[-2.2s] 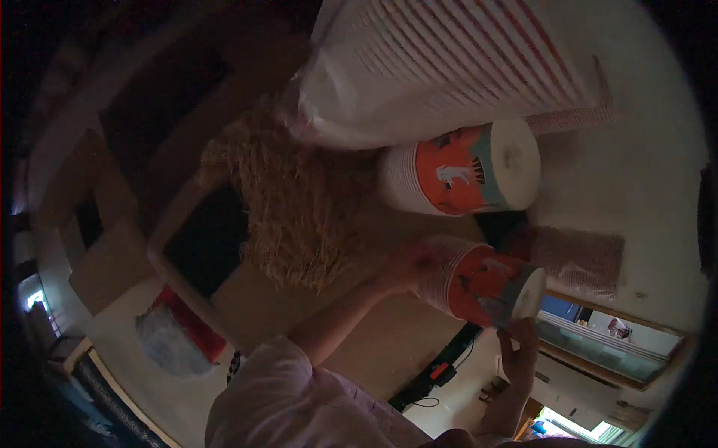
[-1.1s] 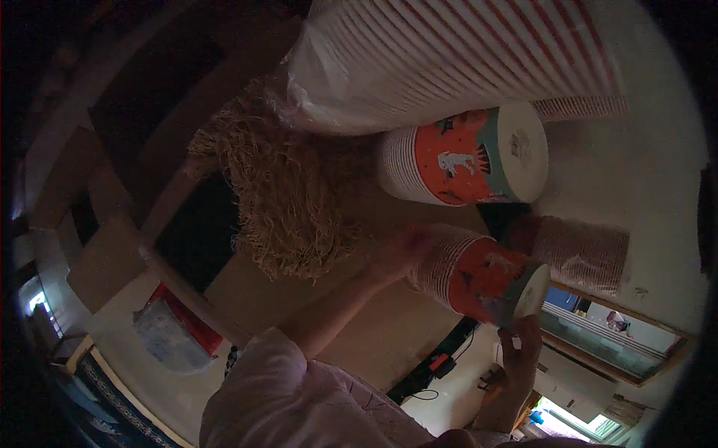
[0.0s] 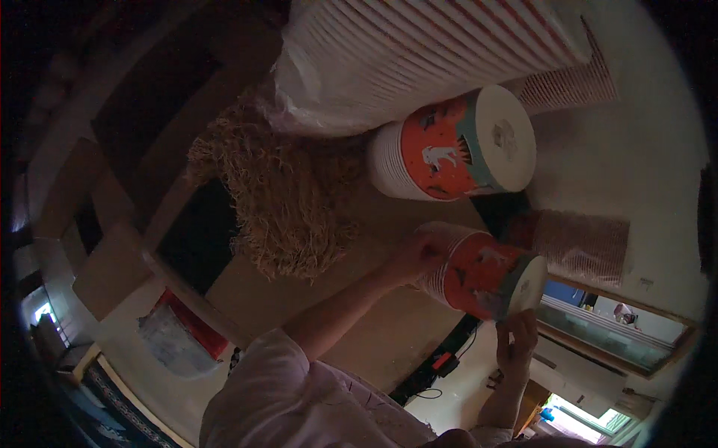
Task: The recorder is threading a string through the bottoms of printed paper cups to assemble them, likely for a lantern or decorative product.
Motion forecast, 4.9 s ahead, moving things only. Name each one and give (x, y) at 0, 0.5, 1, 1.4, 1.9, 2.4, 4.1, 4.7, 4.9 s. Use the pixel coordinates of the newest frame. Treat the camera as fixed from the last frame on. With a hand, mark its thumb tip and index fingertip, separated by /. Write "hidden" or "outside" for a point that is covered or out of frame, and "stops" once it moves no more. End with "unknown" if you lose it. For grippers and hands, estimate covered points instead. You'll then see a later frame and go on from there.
orange printed paper cup: (469, 144) (469, 144) (469, 144) (469, 144) (469, 144) (469, 144) (469, 144) (461, 130) (462, 132)
left hand: (442, 260)/(444, 252) (445, 262)/(445, 253) (444, 264)/(441, 256) (431, 252)/(429, 248) (431, 266)/(433, 263) (434, 267)/(436, 263) (380, 259)/(382, 252) (398, 143)/(398, 138) (389, 141)/(394, 150)
right hand: (502, 327)/(507, 323) (505, 323)/(510, 324) (504, 321)/(508, 323) (505, 324)/(511, 324) (541, 231)/(535, 219) (495, 232)/(482, 228) (515, 303)/(517, 291) (540, 183)/(544, 169) (525, 146)/(522, 144)

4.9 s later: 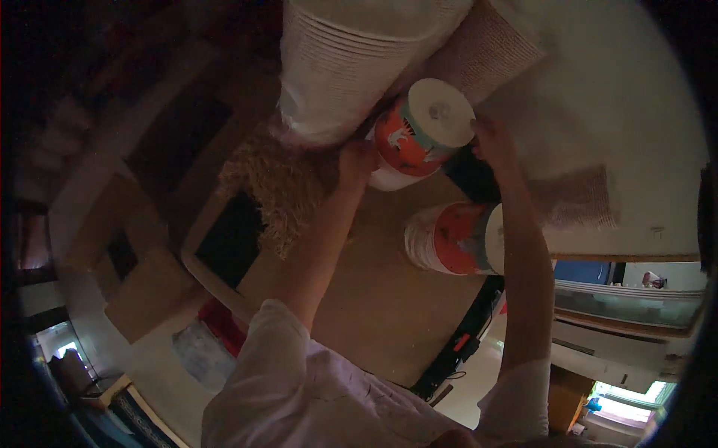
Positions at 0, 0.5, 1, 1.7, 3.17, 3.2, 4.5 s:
orange printed paper cup: (424, 127) (435, 116) (439, 114) (431, 120) (393, 330) (390, 331) (385, 335)
left hand: (372, 147)/(376, 153) (379, 137)/(378, 138) (382, 136)/(383, 137) (388, 139)/(390, 140) (367, 352)/(375, 347) (365, 350)/(373, 344) (483, 263)/(500, 253)
right hand: (473, 122)/(475, 123) (482, 116)/(485, 113) (490, 114)/(491, 108) (484, 129)/(487, 117) (428, 331)/(426, 321) (428, 331)/(425, 321) (457, 254)/(454, 252)

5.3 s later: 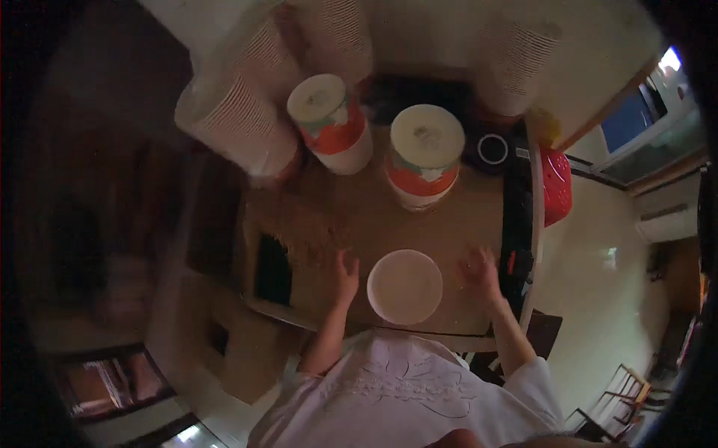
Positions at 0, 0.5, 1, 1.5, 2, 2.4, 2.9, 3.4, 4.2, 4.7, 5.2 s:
piece of twine string: hidden hidden hidden hidden (310, 257) (385, 332) (398, 339) (399, 338) (393, 328) (390, 326) (390, 320)
left hand: (357, 260)/(347, 249) (359, 262)/(352, 254) (315, 239)/(317, 241) (315, 221)/(311, 219) (317, 256)/(316, 255) (384, 337)/(384, 335) (399, 347)/(410, 324) (398, 344)/(402, 338) (382, 330)/(384, 326) (377, 320)/(375, 322) (371, 292)/(359, 275)
right hand: (466, 259)/(470, 245) (412, 160)/(400, 132) (428, 242)/(426, 229) (444, 294)/(441, 287) (421, 299)/(416, 296) (425, 279)/(414, 288) (409, 345)/(406, 343) (409, 342)/(405, 332) (402, 330)/(404, 327) (412, 328)/(414, 325) (438, 299)/(440, 297)

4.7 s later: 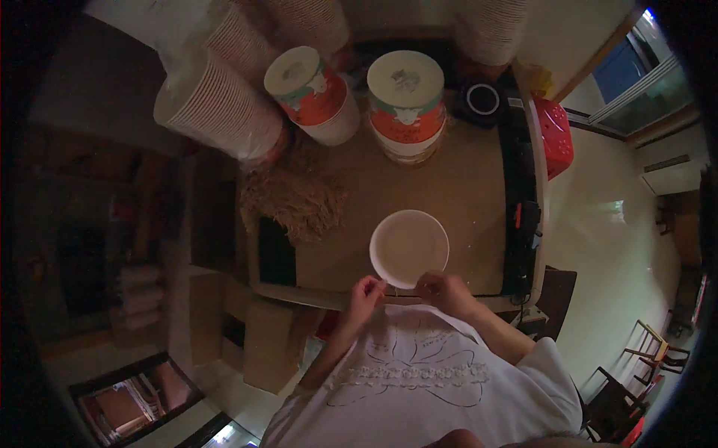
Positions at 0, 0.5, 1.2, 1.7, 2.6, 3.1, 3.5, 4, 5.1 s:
orange printed paper cup: (409, 249) (410, 249) (414, 246) (419, 247) (417, 251) (428, 242) (430, 242) (435, 239) (433, 264)
piece of twine string: (399, 292) (399, 286) (383, 236) (385, 252) (382, 249) (390, 247) (393, 250) (400, 248) (403, 225)
left hand: (386, 287)/(384, 290) (377, 260)/(363, 243) (384, 234)/(384, 227) (381, 243)/(374, 233) (373, 252)/(374, 241) (388, 252)/(388, 244) (385, 248)/(384, 248) (391, 244)/(395, 245) (404, 225)/(399, 221)
right hand: (422, 292)/(424, 288) (446, 258)/(448, 257) (458, 228)/(457, 225) (407, 260)/(407, 259) (393, 251)/(392, 248) (397, 248)/(398, 245) (411, 245)/(408, 241) (405, 248)/(399, 241) (406, 229)/(407, 223)

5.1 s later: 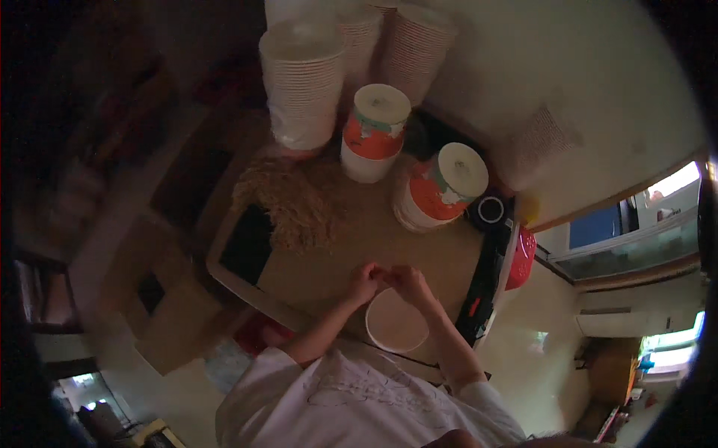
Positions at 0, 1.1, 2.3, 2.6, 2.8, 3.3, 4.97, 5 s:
piece of twine string: (384, 277) (392, 290) (395, 288) (397, 289) (396, 288) (391, 287) (400, 290) (400, 290)
left hand: (383, 277)/(380, 271) (388, 297)/(389, 292) (395, 293)/(393, 294) (394, 292)/(391, 293) (389, 288)/(388, 284) (382, 293)/(385, 289) (395, 285)/(395, 290) (396, 285)/(396, 291)
right hand: (388, 281)/(390, 277) (396, 289)/(395, 289) (403, 286)/(403, 287) (404, 283)/(406, 286) (406, 283)/(404, 282) (404, 282)/(402, 282) (406, 294)/(406, 293) (407, 295)/(406, 294)

